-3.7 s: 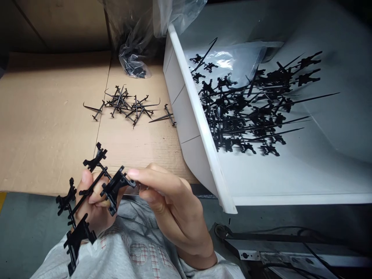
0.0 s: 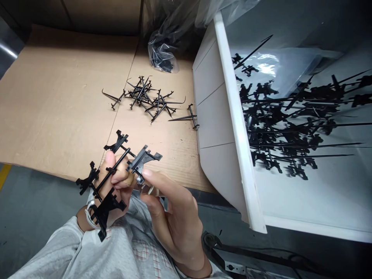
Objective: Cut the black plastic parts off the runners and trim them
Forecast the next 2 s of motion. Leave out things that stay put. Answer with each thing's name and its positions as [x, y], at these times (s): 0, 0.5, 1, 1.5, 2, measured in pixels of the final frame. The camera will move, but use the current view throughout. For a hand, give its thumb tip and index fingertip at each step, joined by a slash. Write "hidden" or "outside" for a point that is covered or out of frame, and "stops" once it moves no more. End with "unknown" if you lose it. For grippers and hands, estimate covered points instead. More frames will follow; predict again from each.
black plastic bracket: [106, 212] [105, 215] [104, 217] [102, 219] [109, 207]
left hand: [125, 148]/[103, 181] [121, 153]/[103, 186] [115, 145]/[100, 184] [116, 153]/[106, 188] [121, 138]/[107, 179]
right hand: [141, 194]/[138, 165] [137, 202]/[140, 168] [134, 202]/[142, 166] [138, 202]/[141, 173] [138, 204]/[150, 169]

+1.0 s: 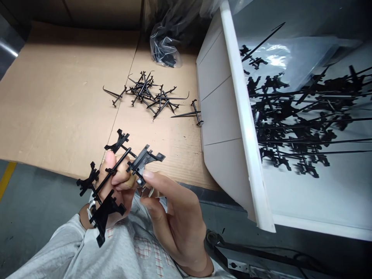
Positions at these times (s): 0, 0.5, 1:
black plastic bracket: [106, 215] [104, 217] [110, 205]
left hand: [116, 142]/[102, 182] [117, 149]/[108, 185] [122, 134]/[108, 177]
right hand: [136, 199]/[144, 162] [140, 200]/[142, 170] [140, 201]/[152, 165]

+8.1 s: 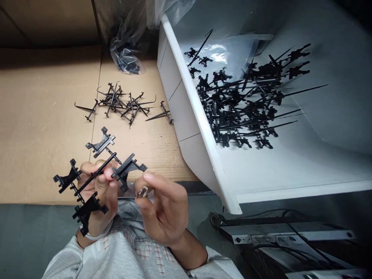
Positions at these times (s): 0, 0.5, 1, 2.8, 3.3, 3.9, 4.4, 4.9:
black plastic runner: [95, 174] [97, 171] [98, 167] [98, 163] [111, 171] [110, 179] [127, 186] [127, 186]
utility knife: [141, 192] [128, 196] [134, 197] [129, 199] [138, 193] [137, 199] [157, 187] [157, 182]
black plastic bracket: [101, 143] [100, 142] [99, 140] [84, 138] [98, 148] [91, 161] [109, 166] [113, 163]
black plastic bracket: [127, 170] [128, 172] [127, 159] [113, 142] [127, 151] [120, 151] [142, 161] [147, 175]
black plastic bracket: [68, 177] [69, 176] [70, 174] [77, 183] [92, 190] [97, 204] [108, 212] [107, 207]
black plastic bracket: [88, 212] [91, 207] [94, 201] [110, 190] [123, 194] [127, 200] [152, 173] hidden
right hand: [134, 199]/[141, 169] [124, 204]/[125, 176] [131, 205]/[132, 179] [123, 199]/[120, 177] [114, 187]/[122, 185] [122, 189]/[131, 191] [147, 160]/[149, 163] [140, 164]/[142, 167]

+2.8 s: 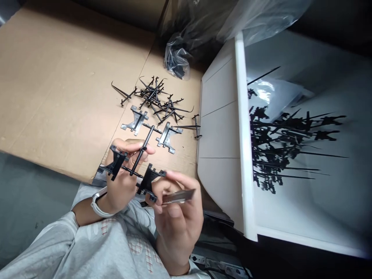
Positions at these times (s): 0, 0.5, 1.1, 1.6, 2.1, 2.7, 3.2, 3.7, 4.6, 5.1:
black plastic runner: [142, 151] [150, 163] [151, 171] [158, 183] [158, 183] [158, 183] [156, 187] [144, 187] [145, 168] [154, 172]
utility knife: [173, 198] [175, 194] [170, 199] [196, 195] [202, 191] [203, 189] [196, 187] [189, 175] [188, 195] [170, 213]
black plastic bracket: [136, 120] [143, 135] [135, 146] [144, 157] [149, 156] [155, 154] [159, 165] [151, 165] [154, 139] [171, 144]
black plastic bracket: [169, 136] [176, 150] [171, 148] [181, 165] [190, 181] [193, 179] [192, 168] [183, 159] hidden hidden
black plastic bracket: [115, 163] [125, 175] [134, 191] [136, 201] [135, 196] [134, 190] [129, 190] [118, 188] [168, 180] [172, 191]
black plastic bracket: [151, 182] [158, 190] [164, 198] [193, 181] hidden hidden hidden hidden hidden hidden
left hand: [147, 150]/[143, 150] [150, 151]/[148, 171] [167, 160]/[139, 172] [164, 168]/[145, 190] unknown
right hand: [164, 196]/[163, 174] [156, 181]/[150, 180] [164, 186]/[158, 189] [199, 167]/[185, 169] [196, 169]/[179, 170] [202, 169]/[188, 170] [180, 166]/[179, 163] [166, 166]/[167, 155] [180, 172]/[169, 184] [176, 179]/[160, 189]

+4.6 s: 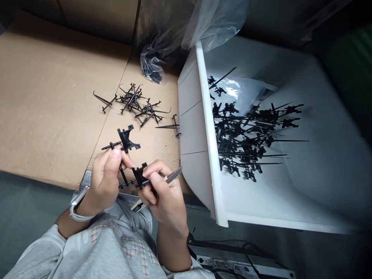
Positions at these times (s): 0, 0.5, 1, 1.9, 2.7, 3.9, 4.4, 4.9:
black plastic runner: [121, 167] [126, 169] [121, 184] [133, 199] hidden [106, 103] stops
utility knife: [158, 188] [142, 206] [158, 194] [163, 204] hidden [154, 168] [152, 173] [149, 175]
black plastic bracket: [127, 139] [139, 143] [145, 166] [159, 185] hidden [129, 164] [136, 167] [128, 166]
black plastic bracket: [141, 176] [142, 185] [162, 173] hidden hidden hidden hidden hidden
left hand: [119, 147]/[131, 171] [123, 133]/[121, 182] [136, 153]/[113, 194] [153, 176]/[131, 190] [121, 96]/[115, 88] [138, 176]/[140, 154] [143, 192]/[140, 156] [129, 146]/[134, 163]
right hand: [148, 167]/[145, 180] [143, 173]/[137, 185] [164, 161]/[156, 175] [161, 175]/[153, 184] unknown

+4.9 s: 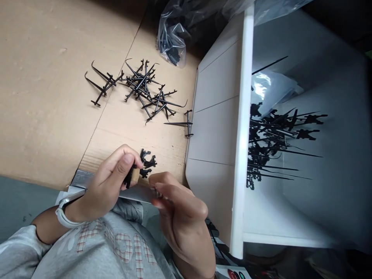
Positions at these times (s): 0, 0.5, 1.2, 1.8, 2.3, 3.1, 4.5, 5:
utility knife: [157, 194] [157, 194] [154, 200] [153, 201] [156, 197] [161, 198] stops
black plastic bracket: [130, 176] [137, 190] [140, 202] [143, 203] [148, 195] [153, 194] [153, 196] [154, 198]
left hand: [133, 150]/[137, 171] [158, 155]/[138, 192] [150, 164]/[135, 198] [149, 167]/[136, 200] [147, 162]/[147, 186] [155, 162]/[145, 195] [151, 162]/[142, 197] [153, 165]/[142, 199]
right hand: [152, 193]/[148, 183] [149, 187]/[143, 189] [147, 193]/[147, 202] [146, 205]/[146, 183] [148, 204]/[156, 181] [152, 203]/[162, 182] [153, 205]/[162, 186] [158, 206]/[162, 188]

